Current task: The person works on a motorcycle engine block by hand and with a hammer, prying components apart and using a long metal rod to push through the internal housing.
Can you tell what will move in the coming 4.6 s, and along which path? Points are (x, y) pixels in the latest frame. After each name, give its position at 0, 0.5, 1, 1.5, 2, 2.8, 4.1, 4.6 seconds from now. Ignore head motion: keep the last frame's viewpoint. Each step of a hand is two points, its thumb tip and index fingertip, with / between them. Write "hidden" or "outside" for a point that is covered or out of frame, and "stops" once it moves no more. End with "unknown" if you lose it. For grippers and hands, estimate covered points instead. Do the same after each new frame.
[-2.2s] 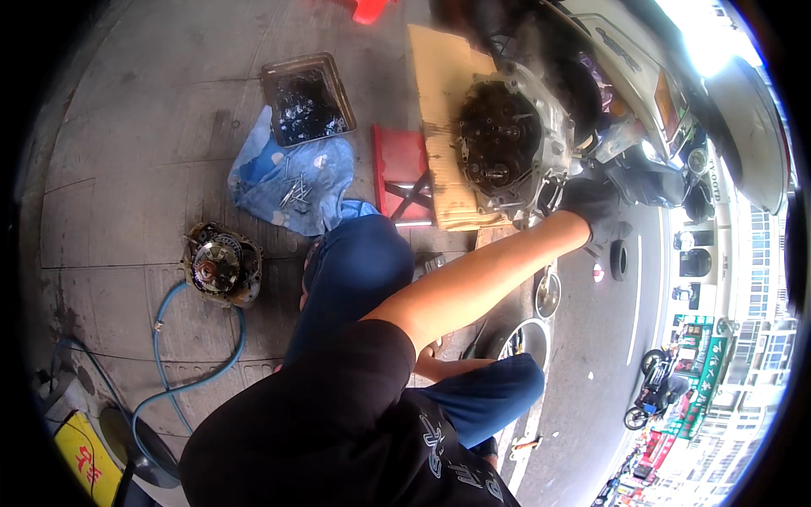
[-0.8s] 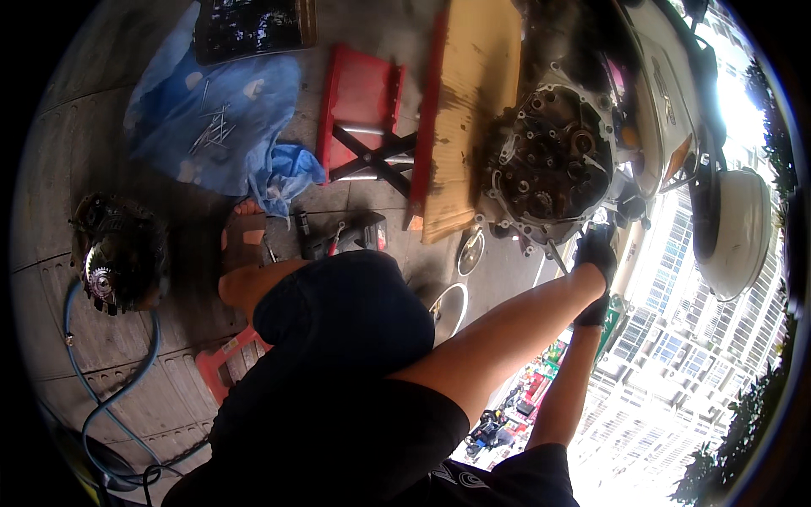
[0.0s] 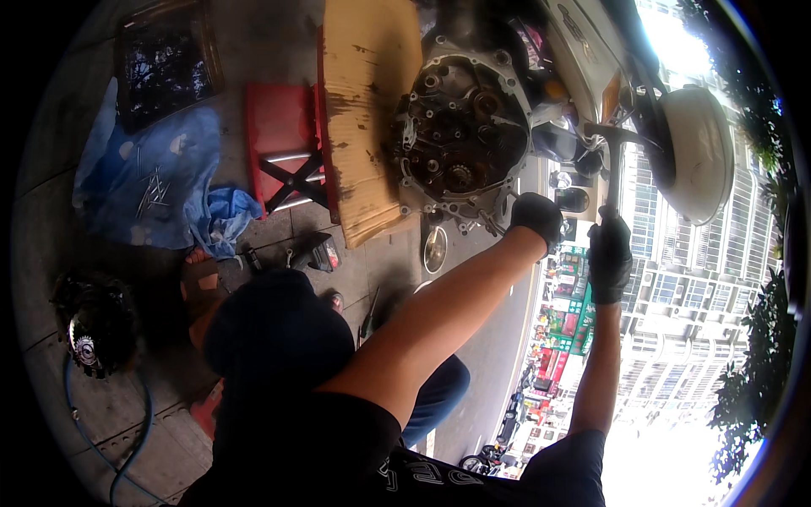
claw hammer: (615, 171) (532, 131) (531, 129) (549, 120) (526, 136) (532, 156) (518, 209) (512, 197)
left hand: (555, 234)/(543, 225) (566, 214)/(551, 213) (565, 212)/(554, 204) (552, 211)/(543, 209) (546, 215)/(537, 214) (566, 211)/(552, 210) (546, 210)/(541, 207) (545, 213)/(540, 210)
right hand: (594, 229)/(598, 213) (553, 188)/(557, 178) (551, 187)/(556, 180) (554, 178)/(561, 174) (548, 184)/(552, 178) (559, 215)/(563, 213) (542, 248)/(547, 240) (540, 254)/(547, 241)

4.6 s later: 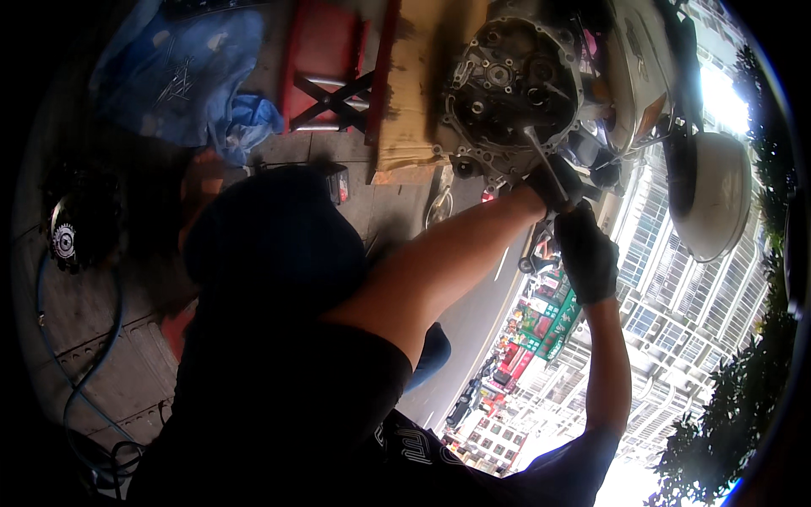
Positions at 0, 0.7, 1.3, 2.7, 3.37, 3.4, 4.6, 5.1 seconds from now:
claw hammer: (549, 169) (577, 189) (546, 190) (586, 309) (497, 253) (499, 259) (481, 261) (491, 253)
silver motorcycle engine block: (513, 95) (516, 95) (513, 96) (515, 99) (527, 191) (528, 195) (539, 190) (528, 146)
left hand: (567, 198)/(562, 195) (573, 191)/(567, 191) (570, 191)/(561, 191) (583, 225)/(569, 191) (587, 188)/(575, 170) (595, 191)/(575, 174) (583, 191)/(570, 171) (593, 129)/(587, 125)
right hand: (562, 229)/(571, 219) (569, 223)/(580, 225) (556, 231)/(565, 224) (554, 325)/(546, 319) (500, 249)/(495, 246) (502, 253)/(497, 251) (473, 265)/(464, 262) (484, 261)/(472, 257)

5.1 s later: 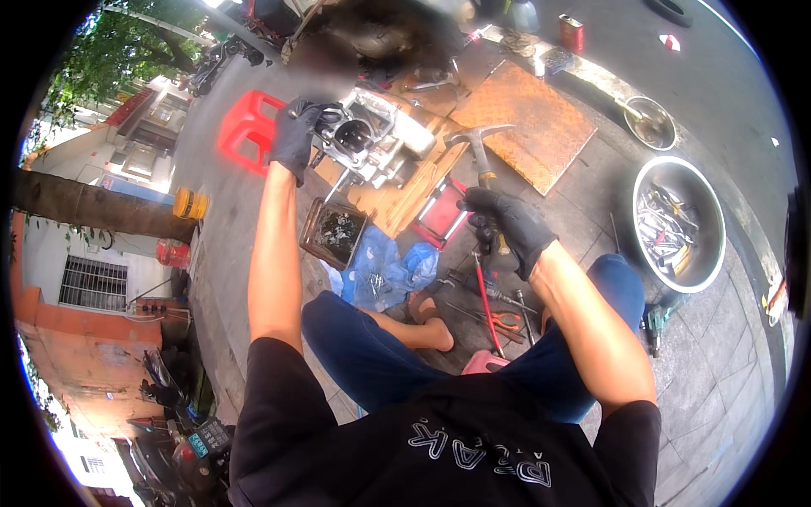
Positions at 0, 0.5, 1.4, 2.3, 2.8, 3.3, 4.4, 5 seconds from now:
claw hammer: (484, 171) (469, 172) (481, 175) (492, 178) (549, 252) hidden (550, 274) (550, 274)
long wooden-handled screwdriver: hidden hidden hidden hidden hidden hidden (488, 267) (369, 173)
thin metal rod: hidden (286, 146) (306, 156) hidden hidden hidden (336, 234) hidden
silver motorcycle engine block: (371, 137) (355, 148) (367, 138) (378, 159) hidden hidden (358, 139) (358, 139)
left hand: (321, 106)/(329, 101) (305, 141)/(317, 129) (326, 155)/(342, 134) (334, 140)/(338, 131) (306, 154)/(309, 134) (237, 175)/(251, 161) (336, 188)/(338, 185) (347, 183)/(349, 177)
right hand: (473, 192)/(464, 205) (458, 198)/(452, 204) (474, 198)/(467, 205) (478, 199)/(470, 205) (530, 254)/(525, 260) (520, 315)/(526, 311) (516, 281)/(507, 265) (418, 178)/(382, 159)

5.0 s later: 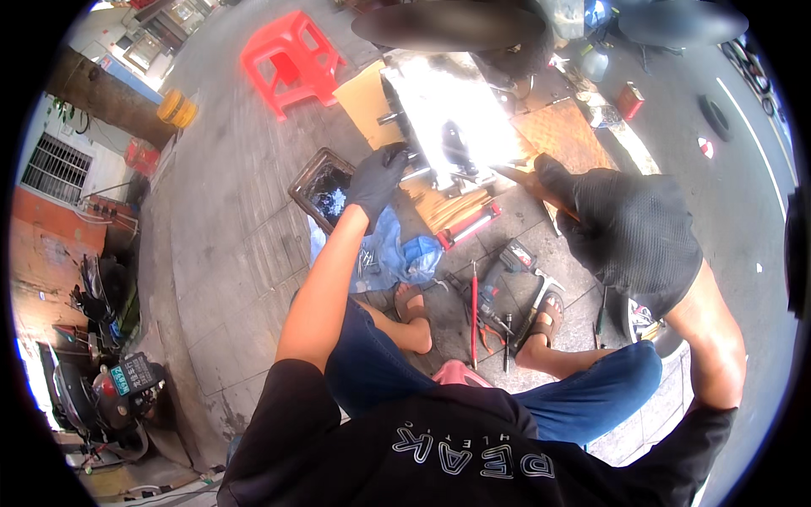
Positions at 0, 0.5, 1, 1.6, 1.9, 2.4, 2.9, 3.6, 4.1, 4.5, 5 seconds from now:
claw hammer: (533, 308) (533, 308) (533, 308) (533, 308) (533, 308) (533, 308) (533, 308) (533, 308) (536, 301) (589, 205) (498, 99)
long wooden-handled screwdriver: (530, 184) (462, 159) (500, 161) (481, 153) (489, 154) (505, 174) (501, 136) (497, 108) (487, 148) (520, 152) (525, 147)
left hand: (404, 155)/(402, 147) (411, 156)/(406, 154) (405, 151)/(410, 150) (414, 158)/(412, 149) (409, 145)/(408, 138) (490, 155)/(493, 140) (462, 140)/(460, 136) (464, 131)/(463, 129) (472, 139)/(468, 133) (491, 152)/(483, 144) (491, 150)/(484, 140)
right hand: (584, 220)/(557, 181) (511, 159)/(503, 141) (541, 167)/(534, 145) (518, 145)/(526, 135) (506, 142)/(523, 132) (485, 103)/(482, 45) (475, 69)/(474, 71) (564, 257)/(565, 259) (526, 303)/(530, 308) (592, 211)/(586, 209) (549, 142)/(526, 110)

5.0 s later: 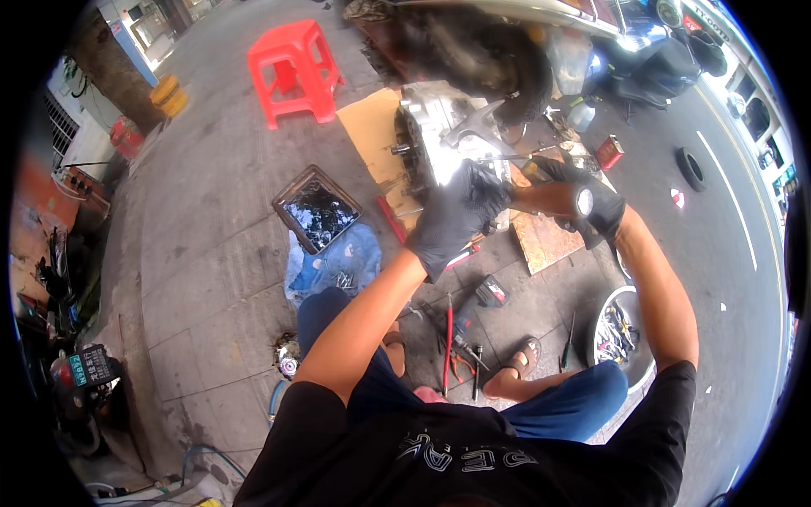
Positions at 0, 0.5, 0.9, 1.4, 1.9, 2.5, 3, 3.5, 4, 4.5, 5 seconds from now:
claw hammer: (513, 152) (539, 128) (522, 141) (546, 138) (530, 139) (368, 136) (396, 119) (390, 123) (371, 137) (370, 143) (372, 118)
long wooden-handled screwdriver: (530, 198) (528, 205) (527, 199) (548, 192) (550, 189) (568, 177) (574, 177) stops
silver motorcycle engine block: (450, 146) (447, 143) (450, 141) (440, 146) (436, 145) (439, 159) stops
left hand: (501, 196)/(494, 187) (500, 199)/(493, 191) (496, 200)/(491, 183) (518, 192)/(494, 178) (523, 187)/(494, 180) (544, 173)/(514, 167) (547, 172)/(526, 170) (542, 177)/(521, 168) stops
right hand: (548, 194)/(530, 163) (548, 163)/(541, 143) (541, 180)/(536, 148) (555, 174)/(545, 150) (553, 161)/(543, 139) (417, 109)/(387, 112) (435, 100)/(406, 105) (430, 107)/(394, 114) (406, 118)/(376, 125) (406, 123)/(374, 127) (418, 103)/(380, 99)

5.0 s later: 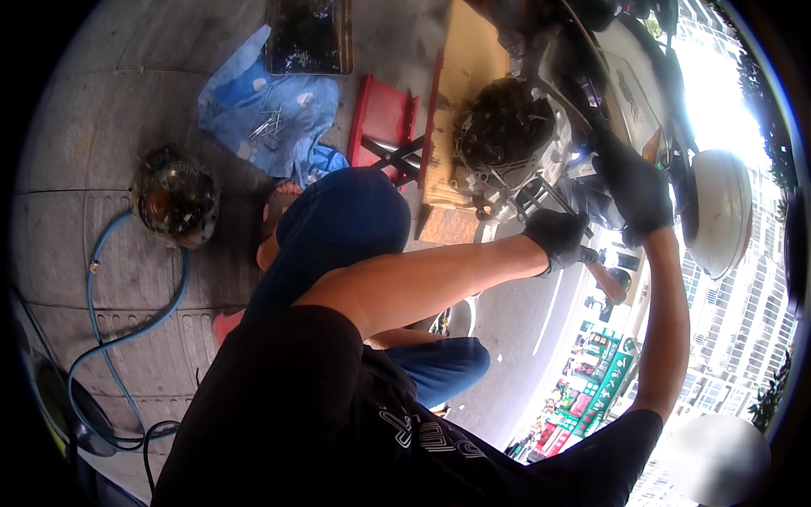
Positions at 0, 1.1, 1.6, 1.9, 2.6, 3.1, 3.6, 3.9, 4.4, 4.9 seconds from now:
claw hammer: (573, 112) (504, 257) (528, 272) (523, 268) (544, 260) (605, 137) (547, 104) (538, 104) (511, 125) (508, 113)
long wooden-handled screwdriver: (599, 273) (572, 224) (576, 193) (571, 189) (570, 233) (586, 262) (594, 263) (597, 271) (601, 271) (601, 265)
silver motorcycle engine block: (512, 142) (567, 211) (547, 214) (547, 211) (563, 187) (530, 149) (507, 136) (512, 141) (509, 145) (505, 137)
left hand: (583, 249)/(575, 230) (570, 224)/(554, 208) (560, 204)/(554, 199) (562, 199)/(546, 196) (569, 229)/(553, 224) (586, 255)/(568, 240) (589, 251)/(570, 241) (590, 255)/(570, 238) (592, 249)/(580, 220) (593, 251)/(581, 225)
right hand: (608, 162)/(598, 124) (503, 262)/(500, 263) (529, 272)/(525, 268) (523, 267)/(518, 264) (536, 275)/(537, 257) (616, 185)/(620, 152) (583, 142)/(563, 114) (572, 137)/(552, 109) (548, 152)/(527, 121) (547, 148)/(527, 117)

